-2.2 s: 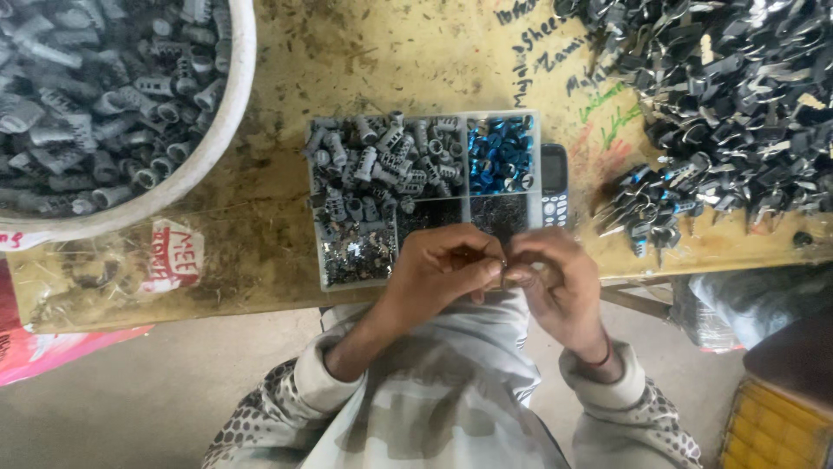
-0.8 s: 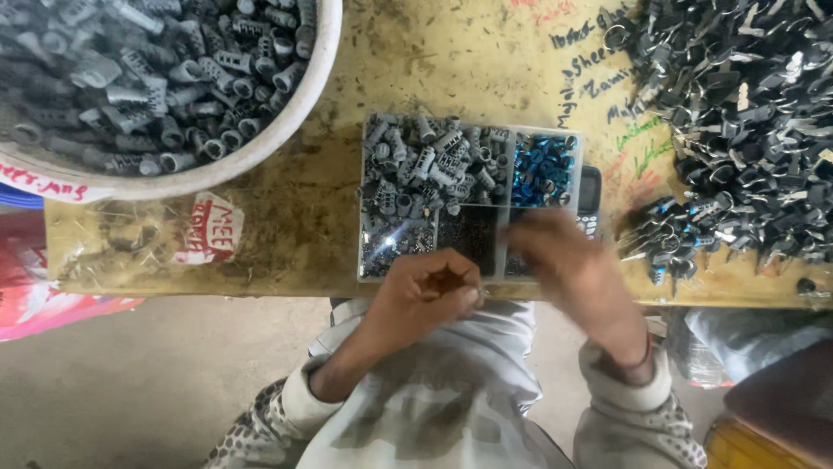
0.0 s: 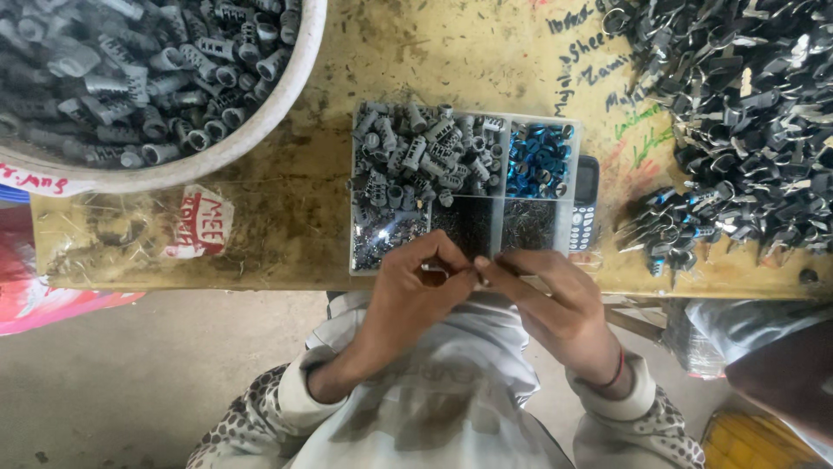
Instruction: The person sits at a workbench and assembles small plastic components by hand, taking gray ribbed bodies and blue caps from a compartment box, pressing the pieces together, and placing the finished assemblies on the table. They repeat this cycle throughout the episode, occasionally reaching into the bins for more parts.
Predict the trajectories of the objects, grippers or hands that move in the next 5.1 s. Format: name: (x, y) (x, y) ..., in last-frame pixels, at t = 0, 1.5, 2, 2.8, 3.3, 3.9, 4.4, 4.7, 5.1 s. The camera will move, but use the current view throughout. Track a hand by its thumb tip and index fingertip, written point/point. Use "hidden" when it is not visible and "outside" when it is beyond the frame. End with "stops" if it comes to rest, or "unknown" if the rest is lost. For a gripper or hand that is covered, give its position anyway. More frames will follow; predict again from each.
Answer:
bunch of black keys with lock cylinders: (666, 227) (666, 227) (666, 227) (666, 227) (666, 227) (691, 230) (641, 283) (627, 299) (656, 269)
gray ribbed lock body: (480, 278) (484, 276) (479, 273) (495, 268) (497, 280) (499, 295) hidden hidden hidden
blue cap: hidden hidden hidden (502, 264) (505, 277) (509, 295) (529, 310) hidden hidden
left hand: (475, 275)/(467, 271) (471, 284)/(480, 276) (465, 282)/(478, 272) (473, 296)/(485, 277) (490, 303)/(500, 273) (503, 302)/(515, 273) (504, 319)/(535, 290) (479, 327)/(505, 302) (512, 326)/(527, 291)
right hand: (511, 287)/(489, 265) (620, 230)/(614, 236) (551, 177)/(542, 165) (514, 272)/(518, 256) (497, 294)/(505, 265) (727, 232)/(727, 220) (571, 319)/(573, 288) (570, 338)/(528, 290) (582, 329)/(578, 263)

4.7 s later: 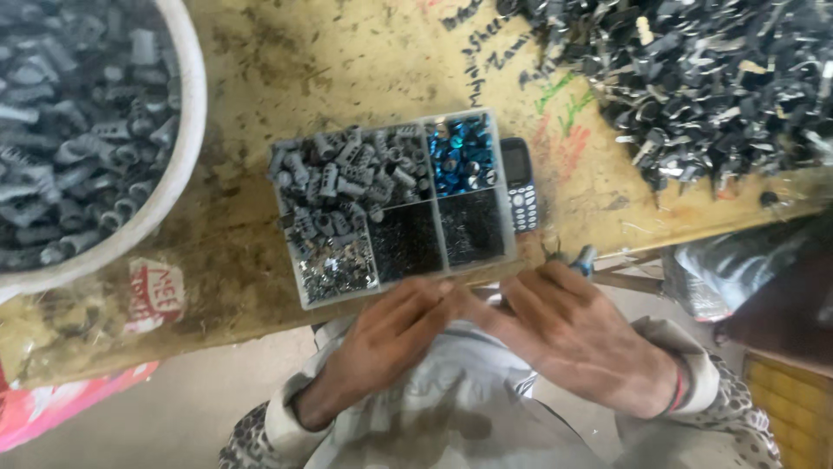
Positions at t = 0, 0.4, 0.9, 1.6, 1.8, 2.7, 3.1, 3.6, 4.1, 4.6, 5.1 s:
bunch of black keys with lock cylinders: (573, 263) (596, 224) (620, 182) stops
small metal shutter piece: hidden hidden hidden hidden hidden hidden hidden hidden (432, 276) (407, 277) (383, 278)
left hand: (438, 325)/(453, 295) (466, 318)/(471, 279) (346, 273)/(344, 263) (376, 272)/(379, 253) (397, 269)/(398, 246) (395, 267)/(397, 260) (398, 274)/(399, 265) (405, 277)/(406, 268) (418, 278)/(421, 270) (402, 269)/(409, 260) (372, 278)/(377, 272)
right hand: (525, 315)/(461, 280) (530, 305)/(499, 243) (446, 248)/(434, 232) (416, 253)/(413, 243) (419, 265)/(412, 267) (451, 254)/(448, 238) (482, 225)/(473, 210) (492, 222)/(482, 210) (456, 275)/(449, 268) (410, 292)/(413, 280) (399, 295)/(403, 285)

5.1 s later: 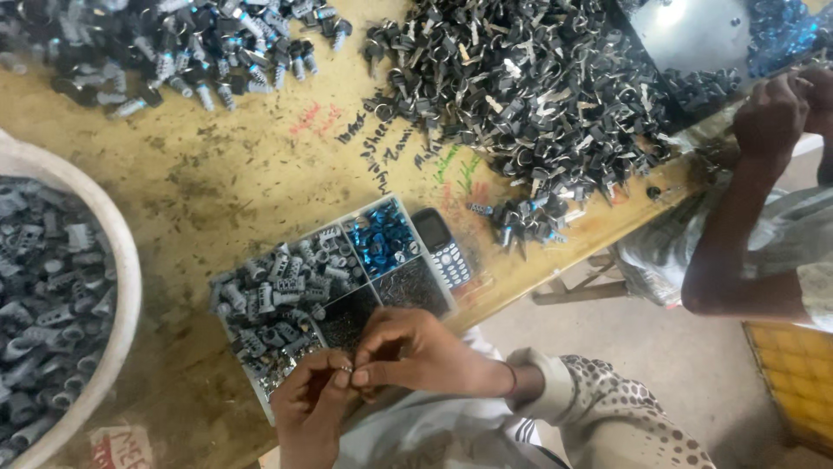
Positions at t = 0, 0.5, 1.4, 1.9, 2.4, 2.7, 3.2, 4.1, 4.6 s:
small metal shutter piece: (348, 370) (340, 389) (342, 392) (345, 393) (342, 390) (352, 392) (355, 402) (349, 400) hidden
left hand: (341, 372)/(344, 365) (331, 394)/(328, 381) (337, 394)/(335, 384) (339, 411)/(341, 396) (336, 401)/(336, 389) (355, 397)/(357, 394) (349, 395)/(352, 393) (345, 394)/(350, 387) (351, 393)/(349, 394)
right hand: (361, 382)/(363, 371) (354, 392)/(353, 378) (360, 396)/(359, 388) (358, 395)/(357, 387) (357, 392)/(354, 387) (377, 403)/(363, 393) (364, 290)/(356, 283) (384, 376)/(352, 353) (396, 372)/(354, 364)

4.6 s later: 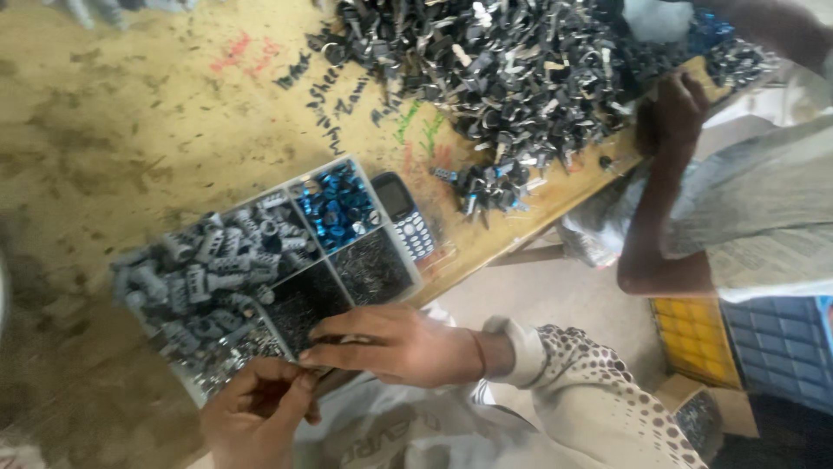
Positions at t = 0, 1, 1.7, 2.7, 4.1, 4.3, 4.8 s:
bunch of black keys with lock cylinders: (492, 186) (492, 186) (492, 186) (492, 186) (492, 186) (492, 186) (475, 168)
gray ribbed lock body: (312, 371) (326, 341) (330, 346) (358, 344) (326, 353) stops
blue cap: hidden hidden hidden (365, 338) (335, 344) (338, 341) (342, 346)
left hand: (303, 378)/(301, 379) (321, 352)/(319, 338) (322, 354)/(317, 346) (350, 385)/(351, 360) (330, 351)/(324, 333) (331, 352)/(326, 330) (332, 357)/(330, 336)
right hand: (360, 358)/(313, 355) (340, 201)/(340, 190) (368, 182)/(366, 171) (381, 335)/(361, 323) (490, 186)/(488, 166) (496, 167)/(496, 158) (466, 191)/(459, 166)

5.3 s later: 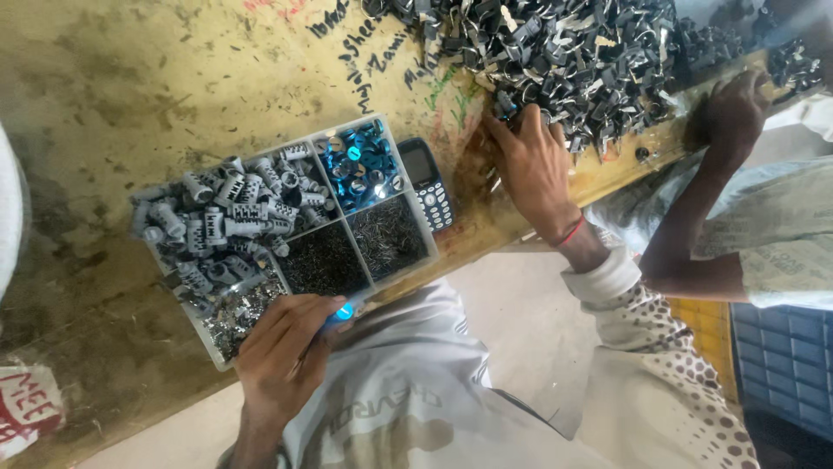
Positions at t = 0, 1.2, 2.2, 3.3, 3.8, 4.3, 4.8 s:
bunch of black keys with lock cylinders: (510, 130) (473, 247) hidden (492, 176) stops
gray ribbed lock body: (333, 318) (373, 332) hidden hidden hidden hidden hidden
blue cap: (344, 311) (383, 327) hidden hidden hidden hidden hidden
left hand: (333, 321)/(335, 300) (370, 333)/(368, 311) (338, 339)/(331, 298) (259, 323)/(253, 317) (271, 317)/(275, 302) (309, 300)/(302, 282) (322, 289)/(318, 272)
right hand: (495, 147)/(488, 114) (454, 304)/(437, 297) (500, 236)/(466, 177) (359, 289)/(333, 269) (359, 282)/(345, 263) (355, 276)/(344, 265) (338, 274)/(331, 276)

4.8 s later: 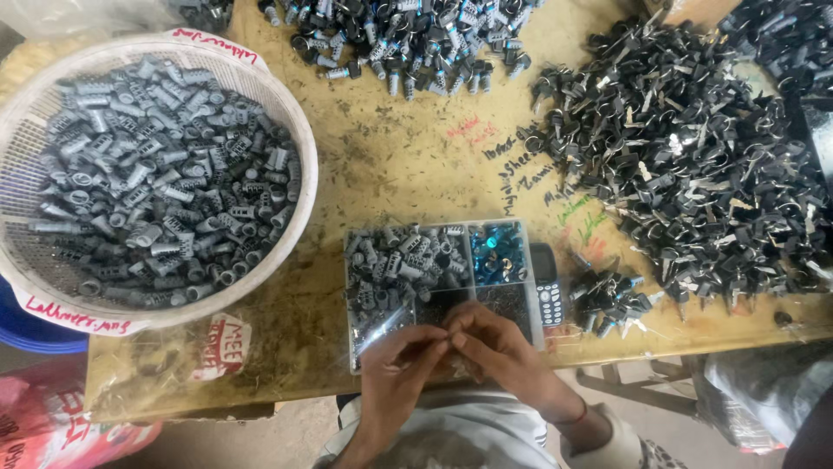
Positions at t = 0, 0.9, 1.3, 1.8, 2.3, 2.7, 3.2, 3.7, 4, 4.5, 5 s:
left hand: (440, 346)/(441, 332) (439, 344)/(443, 332) (439, 345)/(441, 332) (437, 350)/(442, 339) (436, 346)/(441, 333) (438, 346)/(441, 335) (434, 348)/(438, 336) (439, 358)/(439, 342) (444, 376)/(444, 362) (441, 364)/(441, 353) (444, 365)/(446, 356)
right hand: (459, 338)/(452, 338) (459, 335)/(451, 333) (460, 332)/(456, 328) (458, 349)/(454, 346) (458, 339)/(451, 344) (457, 338)/(453, 337) (457, 337)/(452, 331) (457, 358)/(456, 342) (461, 367)/(454, 338) (510, 326)/(508, 319) (512, 319)/(508, 308)

